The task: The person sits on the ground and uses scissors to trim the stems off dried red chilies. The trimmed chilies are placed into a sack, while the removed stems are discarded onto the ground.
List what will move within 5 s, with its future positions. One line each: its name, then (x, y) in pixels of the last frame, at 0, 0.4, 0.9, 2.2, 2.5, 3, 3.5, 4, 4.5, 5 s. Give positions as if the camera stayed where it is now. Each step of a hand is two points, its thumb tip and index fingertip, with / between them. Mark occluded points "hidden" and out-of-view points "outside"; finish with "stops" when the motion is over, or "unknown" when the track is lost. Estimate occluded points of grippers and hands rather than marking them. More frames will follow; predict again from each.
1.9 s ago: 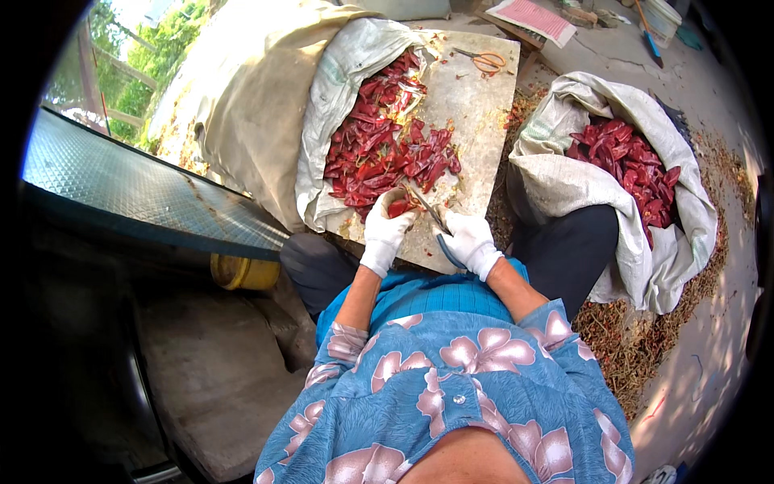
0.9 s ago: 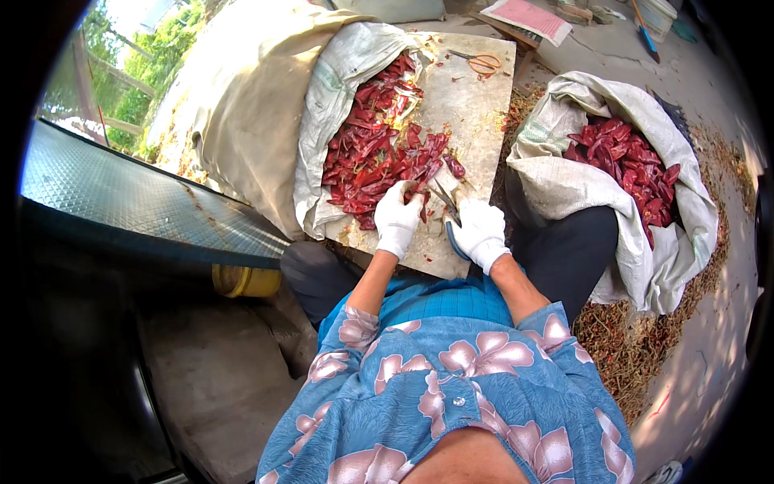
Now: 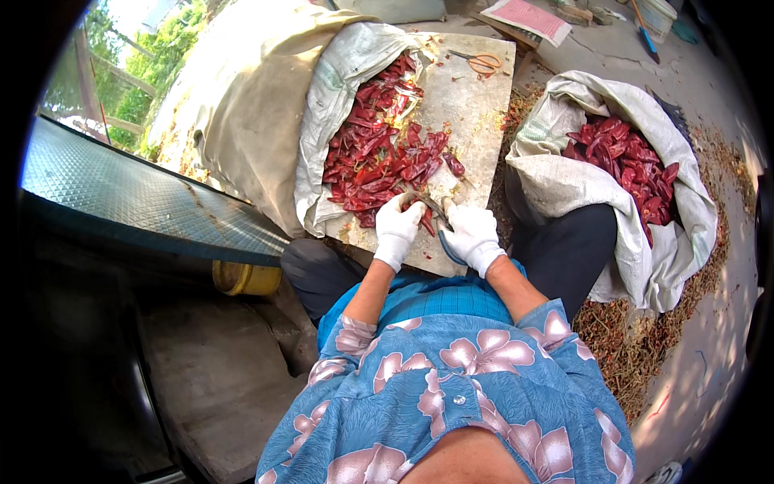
scissors with blue and orange handles: (441, 221) (477, 192) (480, 187) (444, 218) (443, 221) (446, 216) (440, 224) (446, 221) (451, 218) (448, 210)
handful of dried red chilies: (417, 209) (424, 185) (447, 172) (407, 207) (410, 210) (404, 207) (394, 198) (588, 151) hidden hidden
left hand: (422, 205)/(418, 194) (429, 191)/(424, 177) (449, 178)/(445, 164) (409, 209)/(409, 190) (413, 212)/(411, 193) (410, 211)/(406, 195) (409, 195)/(404, 185) (553, 127)/(545, 106) (439, 154)/(427, 142) (406, 185)/(386, 151)
right hand: (440, 223)/(450, 211) (471, 195)/(479, 190) (473, 188)/(484, 188) (440, 223)/(452, 212) (438, 225)/(451, 217) (440, 220)/(450, 213) (438, 228)/(448, 223) (449, 226)/(456, 224) (452, 224)/(462, 224) (443, 215)/(453, 203)

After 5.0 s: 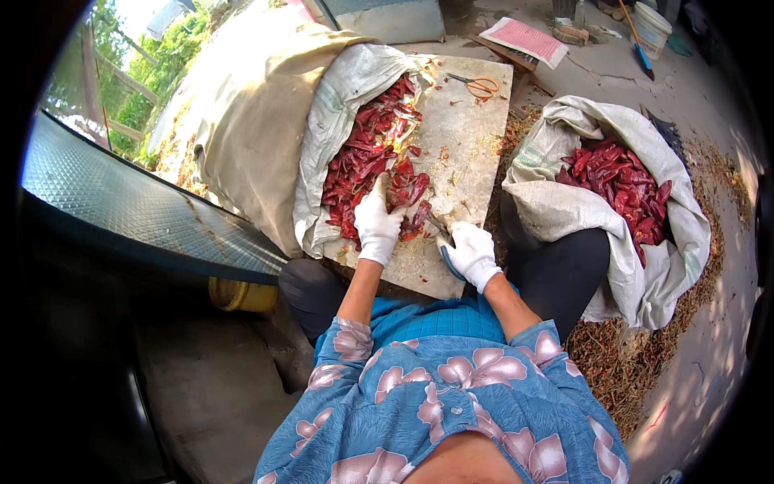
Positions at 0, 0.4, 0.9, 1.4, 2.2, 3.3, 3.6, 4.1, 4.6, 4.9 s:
scissors with blue and orange handles: (444, 235) (441, 237) (460, 225) (441, 244) (430, 255) (431, 258) (429, 261) (446, 246) (445, 243) (438, 251)
handful of dried red chilies: (393, 200) (397, 211) (403, 225) (391, 232) (393, 243) (405, 245) (404, 244) (402, 251) (382, 259) (381, 247)
left hand: (402, 210)/(383, 176) (418, 229)/(397, 181) (414, 229)/(407, 216) (402, 236)/(396, 220) (401, 248)/(401, 242) (407, 250)/(405, 233) (405, 252)/(400, 234) (404, 259)/(397, 245) (387, 239)/(392, 234) (391, 244)/(388, 239)
right hand: (438, 240)/(449, 228) (441, 243)/(448, 230) (445, 226)/(439, 224) (440, 249)/(448, 235) (433, 260)/(428, 249) (426, 260)/(433, 247) (422, 263)/(431, 257) (436, 243)/(445, 237) (433, 244)/(447, 239) (431, 254)/(445, 244)

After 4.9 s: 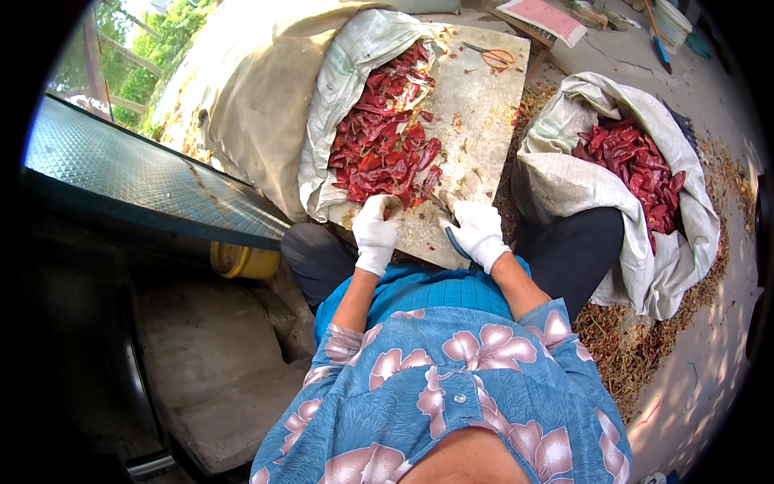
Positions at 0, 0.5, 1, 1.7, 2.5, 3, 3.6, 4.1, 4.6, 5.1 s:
scissors with blue and orange handles: (449, 218) (440, 226) (465, 205) (459, 196) (443, 211) (436, 213) (488, 188) (440, 232) (461, 195) (464, 189)
handful of dried red chilies: (389, 211) (404, 208) (399, 216) (428, 179) (407, 195) (400, 198) (408, 220) (384, 200) (423, 149) (432, 157)
left hand: (400, 208)/(398, 203) (417, 213)/(406, 194) (407, 208)/(406, 198) (436, 185)/(428, 172) (415, 200)/(405, 191) (411, 203)/(404, 191) (413, 212)/(407, 199) (395, 203)/(389, 172) (425, 159)/(419, 143) (437, 164)/(427, 148)
right hand: (441, 220)/(455, 212) (435, 230)/(446, 225) (457, 195)/(442, 199) (454, 200)/(463, 192) (445, 220)/(454, 209) (436, 223)/(444, 218) (487, 177)/(459, 170) (440, 238)/(442, 214) (456, 201)/(470, 199) (458, 193)/(471, 195)

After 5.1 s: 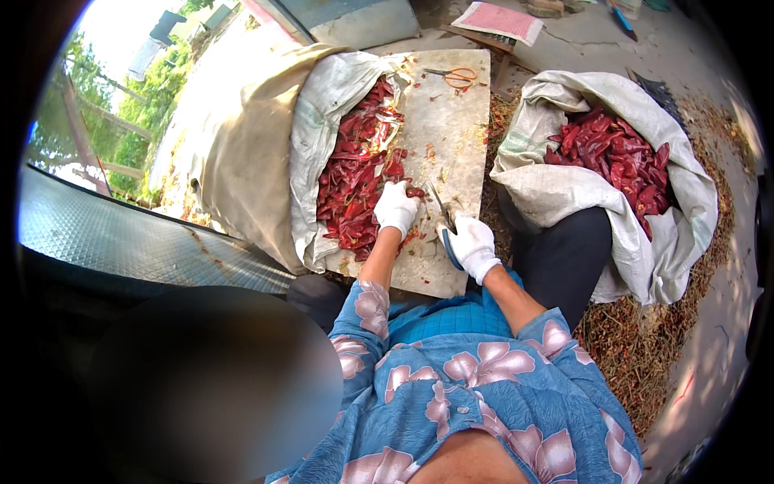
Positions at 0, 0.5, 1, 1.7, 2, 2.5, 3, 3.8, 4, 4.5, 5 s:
scissors with blue and orange handles: (446, 219) (441, 226) (434, 242) (454, 219) (471, 240) (450, 216) (452, 229) (423, 278) (424, 277) (452, 248) (451, 241)
handful of dried red chilies: (412, 192) (405, 213) (405, 224) (354, 221) (544, 127) hidden hidden hidden hidden hidden hidden
handful of dried red chilies: hidden hidden hidden hidden hidden (416, 218) (385, 212) (400, 260) (405, 262) (398, 254) (396, 246)
left hand: (418, 198)/(407, 185) (413, 218)/(403, 207) (409, 218)/(401, 205) (355, 200)/(348, 198) (510, 115)/(507, 95) (416, 214)/(402, 205) (398, 222)/(375, 199) (404, 267)/(397, 251) (407, 260)/(405, 245) (399, 268)/(391, 250) (395, 249)/(397, 238)
right hand: (440, 225)/(455, 223) (439, 236)/(454, 230) (428, 236)/(416, 248) (448, 209)/(439, 217) (454, 212)/(445, 220) (444, 215)/(444, 222) (441, 238)/(445, 219) (418, 287)/(426, 287) (421, 280)/(408, 285) (448, 244)/(437, 244) (442, 246)/(439, 239)

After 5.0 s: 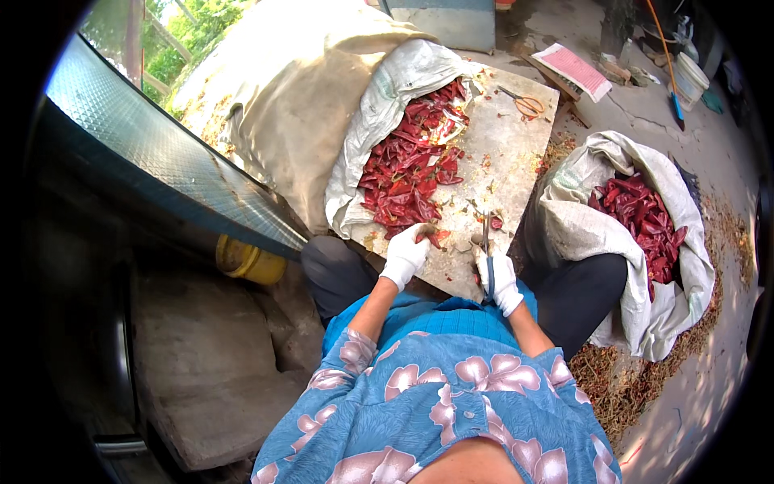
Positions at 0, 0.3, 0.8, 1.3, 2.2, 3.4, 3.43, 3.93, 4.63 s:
scissors with blue and orange handles: (486, 248) (474, 254) (467, 260) (463, 262) (518, 247) (468, 260) (467, 262) (462, 269) (488, 246)
handful of dried red chilies: (431, 236) (425, 237) (430, 240) (433, 244) (465, 230) (431, 260) (432, 259) (430, 267) (417, 215)
left hand: (429, 239)/(433, 229) (438, 238)/(432, 226) (436, 247)/(427, 219) (438, 252)/(434, 221) (472, 239)/(474, 222) (440, 253)/(440, 242) (442, 255)/(442, 244) (442, 259)/(442, 247) (421, 213)/(416, 209)
right hand: (478, 250)/(475, 243) (466, 263)/(479, 255) (466, 270)/(477, 261) (462, 274)/(471, 266) (525, 237)/(508, 229) (468, 271)/(473, 247) (467, 271)/(471, 247) (461, 277)/(469, 266) (475, 250)/(473, 243)

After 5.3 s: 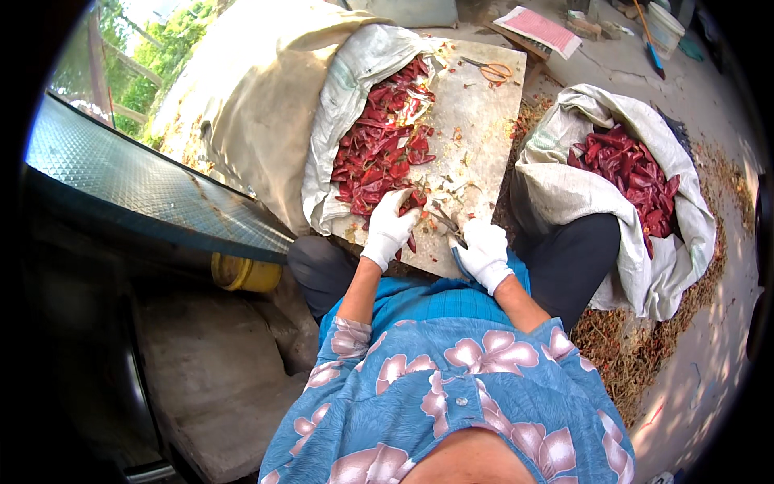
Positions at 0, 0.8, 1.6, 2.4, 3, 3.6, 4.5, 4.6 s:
scissors with blue and orange handles: (453, 229) (465, 241) (483, 218) (461, 220) (456, 226) (451, 228) stops
handful of dried red chilies: (411, 208) (423, 239) hidden hidden hidden hidden hidden hidden
handful of dried red chilies: hidden hidden hidden (409, 197) (426, 216) (420, 218) (412, 217) (419, 222)
left hand: (418, 211)/(411, 190) (419, 215)/(424, 210) (478, 162)/(479, 149) (418, 202)/(412, 189) (429, 218)/(431, 203) (425, 221)/(426, 209) (419, 224)/(421, 209) (421, 227)/(424, 211)
right hand: (452, 240)/(465, 231) (471, 227)/(447, 231) (485, 206)/(469, 197) (455, 227)/(461, 208) (454, 234)/(461, 213) (450, 238)/(459, 225) (447, 237)/(458, 232) (447, 238)/(455, 225)

